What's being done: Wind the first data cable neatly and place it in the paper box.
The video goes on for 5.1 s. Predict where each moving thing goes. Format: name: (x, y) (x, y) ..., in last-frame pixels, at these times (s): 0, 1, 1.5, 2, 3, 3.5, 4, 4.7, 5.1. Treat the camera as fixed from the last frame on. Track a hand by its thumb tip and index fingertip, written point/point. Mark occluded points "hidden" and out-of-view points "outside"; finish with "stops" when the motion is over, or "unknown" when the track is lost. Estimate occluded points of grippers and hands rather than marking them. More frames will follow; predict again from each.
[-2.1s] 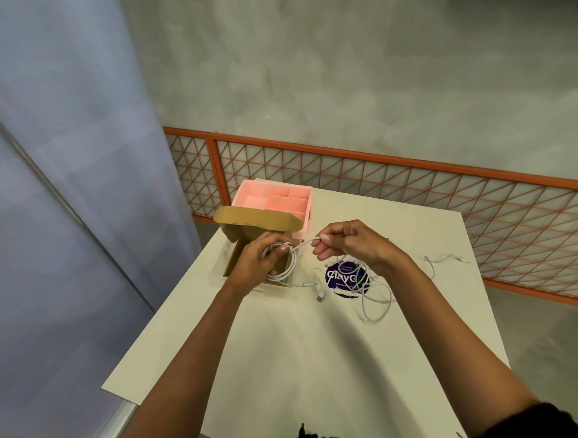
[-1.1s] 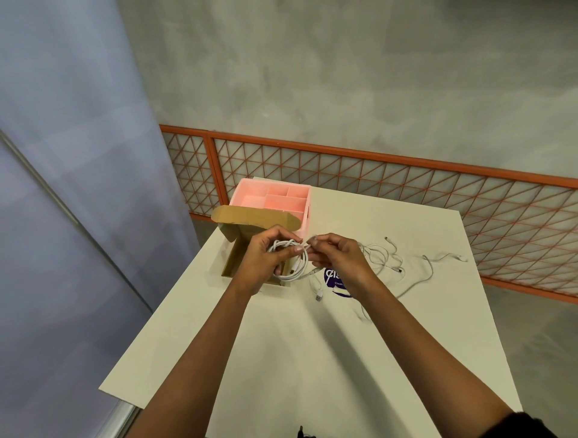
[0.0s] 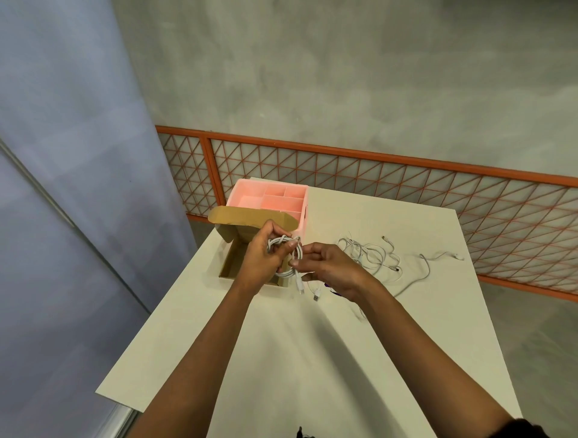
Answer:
white data cable: (285, 256) (282, 264) (280, 261) (284, 264) (295, 252) (301, 254) (301, 250) (296, 261) (293, 264)
left hand: (295, 241)/(287, 238) (284, 250)/(289, 246) (292, 254)/(299, 250) (300, 257)/(301, 251) (304, 248)/(303, 231) (303, 255)/(294, 255) (301, 244)/(301, 242) (288, 245)/(298, 249) (285, 246)/(297, 252)
right hand: (290, 263)/(289, 255) (302, 256)/(296, 260) (319, 247)/(311, 252) (309, 257)/(307, 254) (310, 256)/(309, 253) (315, 261)/(314, 260) (308, 256)/(307, 257) (304, 262)/(302, 261) (301, 265)/(306, 254)

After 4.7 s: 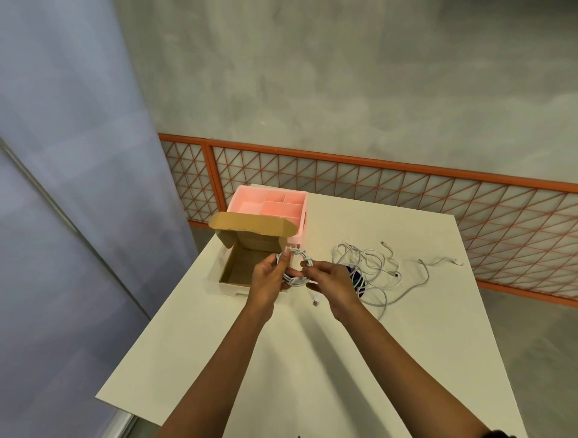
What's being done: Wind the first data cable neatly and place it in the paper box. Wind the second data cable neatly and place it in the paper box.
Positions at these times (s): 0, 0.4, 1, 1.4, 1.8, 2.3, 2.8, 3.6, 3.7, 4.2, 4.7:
white data cable: (294, 266) (292, 269) (290, 268) (284, 277) (258, 273) (242, 267) (240, 276) stops
white data cable: (359, 263) (359, 263) (359, 263) (359, 263) (359, 263) (359, 263) (359, 263) (359, 263) (359, 263) (351, 265) (334, 257)
light grey data cable: (377, 297) (377, 297) (377, 297) (377, 297) (377, 297) (377, 297) (377, 297) (377, 297) (377, 297) (377, 297) (365, 302)
left hand: (287, 250)/(296, 254) (284, 252)/(296, 257) (278, 252)/(294, 263) (280, 280)/(284, 276) (247, 275)/(248, 265) (228, 286)/(208, 270) (227, 282)/(210, 271) (314, 273)/(316, 275) (315, 269)/(313, 268) (311, 263)/(314, 273) (301, 239)/(309, 249)
right hand: (303, 267)/(301, 266) (299, 270)/(305, 259) (300, 263)/(296, 255) (297, 277)/(296, 278) (269, 280)/(272, 279) (248, 271)/(253, 267) (251, 278)/(253, 281) (342, 271)/(338, 273) (343, 271)/(338, 270) (331, 281)/(329, 280) (342, 255)/(345, 258)

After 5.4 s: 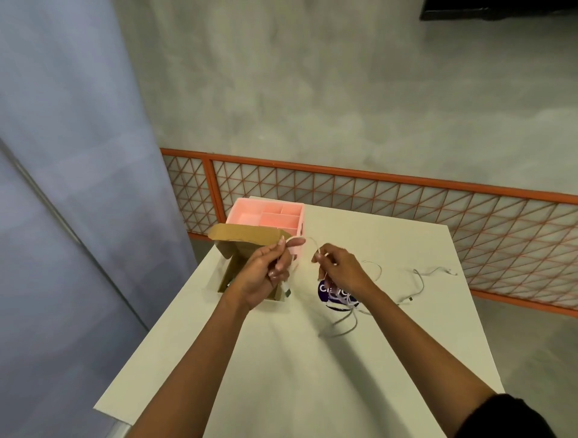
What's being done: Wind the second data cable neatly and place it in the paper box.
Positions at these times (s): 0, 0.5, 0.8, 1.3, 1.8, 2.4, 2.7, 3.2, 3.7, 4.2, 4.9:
white data cable: (312, 250) (296, 274) (299, 260) (294, 249) (288, 254) (283, 267) (294, 270) (295, 262) (296, 253) (289, 247) (296, 257)
light grey data cable: (341, 312) (336, 320) (349, 305) (333, 304) (328, 316) (326, 322) (330, 301) (337, 290) (337, 299) (346, 331) (355, 335)
left hand: (285, 240)/(303, 244) (289, 249)/(300, 250) (295, 251)/(309, 267) (279, 231)/(293, 240) (278, 234)/(304, 233) (279, 236)/(297, 236) (297, 249)/(310, 254) (293, 243)/(310, 257) (289, 233)/(295, 247) (282, 226)/(289, 237) (288, 239)/(305, 248)
right hand: (319, 253)/(315, 263) (293, 274)/(304, 293) (302, 239)/(305, 246) (312, 262)/(307, 271) (303, 259)/(304, 277) (294, 278)/(306, 298) (300, 243)/(304, 252) (310, 234)/(312, 235) (325, 276)/(327, 275) (320, 267)/(319, 262) (303, 225)/(298, 235)

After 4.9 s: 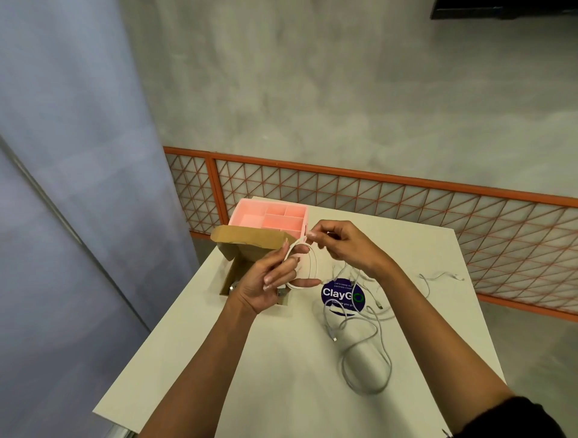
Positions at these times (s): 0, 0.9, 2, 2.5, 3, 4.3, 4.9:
white data cable: (301, 262) (304, 256) (290, 258) (302, 277) (306, 273) (309, 257) (301, 255)
left hand: (293, 245)/(311, 255) (295, 239)/(311, 247) (294, 236)/(302, 230) (314, 253)/(323, 260) (306, 253)/(317, 273) (295, 241)/(296, 262) (288, 240)/(291, 257)
right hand: (308, 230)/(304, 240) (311, 224)/(312, 241) (303, 263)/(321, 284) (316, 267)/(322, 264) (316, 252)/(323, 249) (309, 235)/(313, 255) (326, 257)/(322, 257)

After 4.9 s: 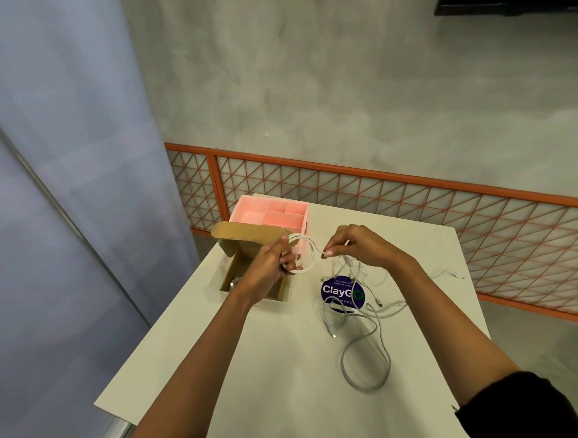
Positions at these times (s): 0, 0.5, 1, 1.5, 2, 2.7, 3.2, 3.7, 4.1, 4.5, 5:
white data cable: (301, 252) (312, 257) (307, 253) (300, 248) (298, 246) (292, 245) (301, 249) (305, 248) (305, 252) stops
left hand: (288, 236)/(290, 254) (302, 239)/(307, 259) (297, 236)/(308, 241) (289, 232)/(303, 234) (283, 232)/(296, 231) (279, 228)/(293, 229) (288, 237)/(300, 238) (294, 246)/(297, 263) (296, 238)/(307, 233) (296, 241)/(307, 249) (307, 238)/(310, 238)
right hand: (325, 253)/(322, 253) (325, 225)/(318, 230) (313, 231)/(300, 240) (306, 246)/(312, 235) (303, 244)/(311, 236) (298, 242)/(297, 238) (307, 230)/(298, 234) (319, 218)/(313, 223) (318, 220)/(311, 226) (325, 221)/(317, 224) (318, 224)/(312, 225)

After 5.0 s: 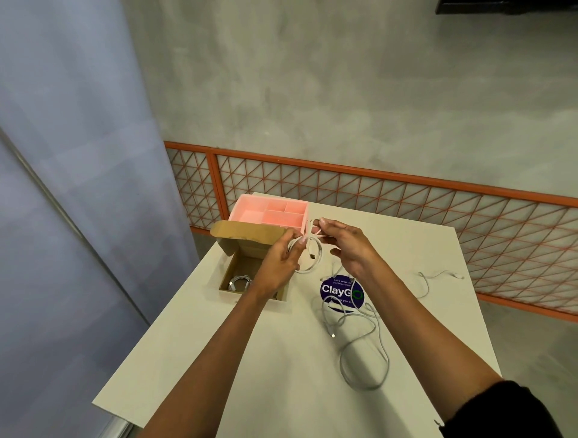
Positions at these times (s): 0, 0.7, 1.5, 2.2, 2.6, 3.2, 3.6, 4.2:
white data cable: (306, 252) (299, 252) (302, 258) (300, 250) (304, 253) (302, 252) (303, 248) (295, 248)
left hand: (306, 238)/(310, 237) (298, 236)/(302, 233) (295, 237)/(304, 251) (292, 231)/(300, 233) (298, 236)/(309, 231) (309, 236)/(309, 234) (312, 230)/(312, 230) (302, 229)/(301, 225)
right hand: (318, 223)/(311, 224) (312, 255)/(309, 245) (321, 251)/(294, 250) (320, 241)/(302, 240) (332, 233)/(319, 235) (327, 235)/(322, 235) (321, 230)/(320, 228) (307, 247)/(300, 240)

